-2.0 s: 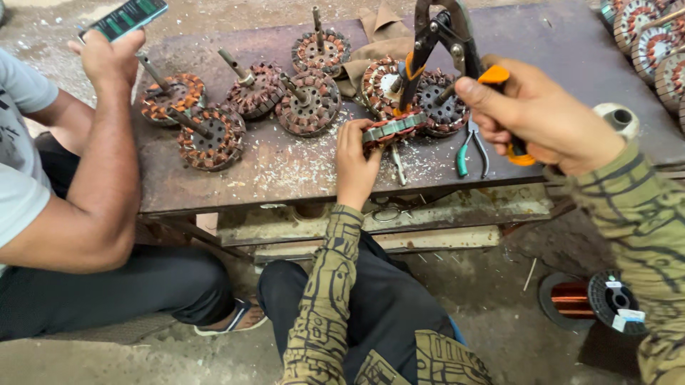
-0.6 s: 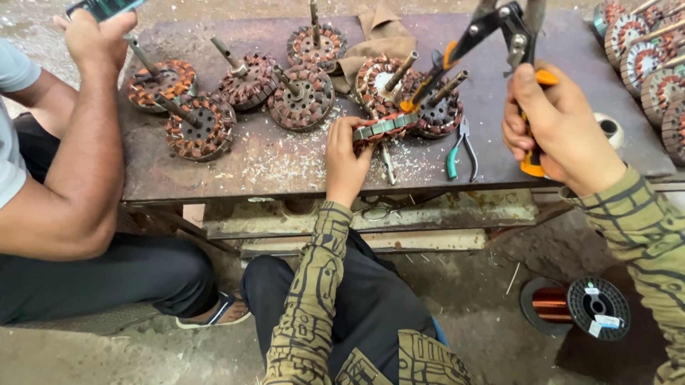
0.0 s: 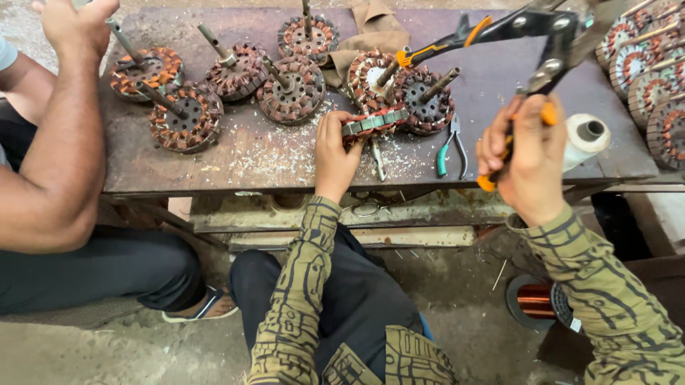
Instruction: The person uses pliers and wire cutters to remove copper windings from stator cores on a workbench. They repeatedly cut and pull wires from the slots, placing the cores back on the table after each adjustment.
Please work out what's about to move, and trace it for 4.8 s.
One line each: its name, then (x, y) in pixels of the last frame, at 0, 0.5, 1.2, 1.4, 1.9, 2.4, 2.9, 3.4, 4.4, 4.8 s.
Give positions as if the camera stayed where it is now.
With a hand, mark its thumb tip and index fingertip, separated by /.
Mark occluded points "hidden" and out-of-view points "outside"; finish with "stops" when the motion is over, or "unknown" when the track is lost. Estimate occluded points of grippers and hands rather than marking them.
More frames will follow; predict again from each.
tin snips with black and orange handles: (557, 43) (537, 93) (498, 118) (501, 113) (478, 144) (432, 143) (415, 152) (414, 142) (439, 151) (448, 144)
stator core with red insulation and copper windings: (375, 124) (374, 122) (374, 128) (375, 127) (374, 133) (363, 139) (369, 135) (370, 136) (375, 137) (376, 131)
left hand: (363, 140)/(349, 123) (361, 139)/(347, 121) (363, 139)/(348, 121) (363, 142)/(348, 123) (367, 145)/(351, 129) (369, 147)/(343, 127) (372, 144)/(345, 131) (371, 149)/(354, 123) (369, 152)/(355, 123) (364, 147)/(352, 124)
right hand: (528, 110)/(510, 123) (492, 154)/(473, 167) (466, 155)/(450, 167) (456, 157)/(439, 169) (444, 181)/(434, 182) (422, 170)/(419, 171) (394, 177)/(406, 188) (398, 175)/(403, 174) (418, 179)/(422, 182) (421, 173)/(419, 185)

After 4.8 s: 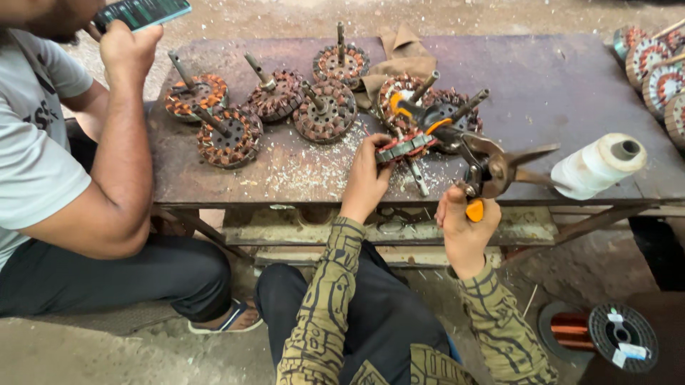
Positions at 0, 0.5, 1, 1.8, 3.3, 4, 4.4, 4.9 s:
tin snips with black and orange handles: (479, 163) (468, 156) (463, 158) (453, 172) (471, 302) (385, 254) (374, 272) (396, 246)
stator core with red insulation and copper windings: (405, 149) (396, 150) (399, 154) (395, 155) (362, 155) (348, 156) stops
left hand: (392, 163)/(382, 141) (390, 161)/(384, 144) (390, 168)/(386, 144) (393, 167)/(383, 143) (337, 137)/(331, 142) (408, 285)/(381, 233) (399, 281)/(376, 251) (359, 197)/(337, 166)
right hand: (452, 190)/(449, 202) (445, 189)/(447, 198) (439, 187)/(441, 193) (440, 201)/(444, 203) (472, 335)/(478, 335) (397, 303)/(399, 276) (402, 298)/(399, 247) (405, 302)/(406, 297)

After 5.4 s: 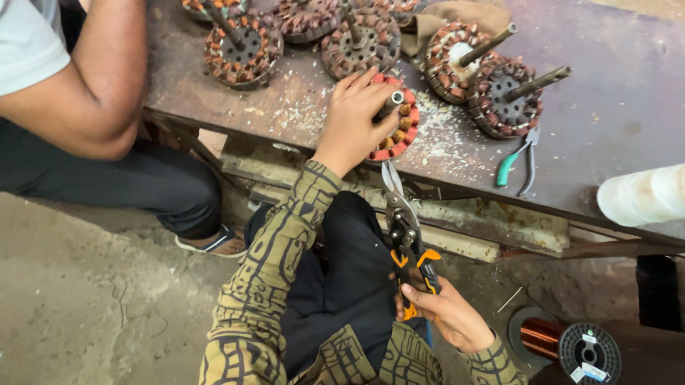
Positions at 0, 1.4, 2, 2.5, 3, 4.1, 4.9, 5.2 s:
tin snips with black and orange handles: (405, 229) (385, 202) (388, 213) (382, 214) (383, 211) (413, 222) (399, 224) (398, 226)
left hand: (397, 111)/(395, 92) (386, 105)/(389, 103) (389, 107)/(391, 98) (388, 101)/(390, 97) (390, 102)/(391, 98) (390, 107)/(396, 83) (380, 100)/(388, 77) (378, 99)/(387, 78)
right hand: (404, 290)/(392, 279) (381, 253)/(378, 237) (378, 262)/(373, 247) (379, 271)/(375, 252) (379, 270)/(375, 252) (413, 288)/(405, 268) (415, 299)/(392, 273) (413, 300)/(391, 275)

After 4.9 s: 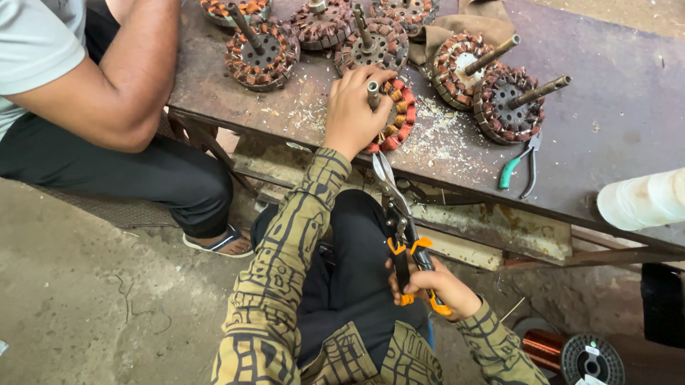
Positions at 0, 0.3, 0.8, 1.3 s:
right hand: (412, 288)/(390, 264) (410, 289)/(389, 266) (409, 289)/(388, 267) (410, 265)/(395, 243)

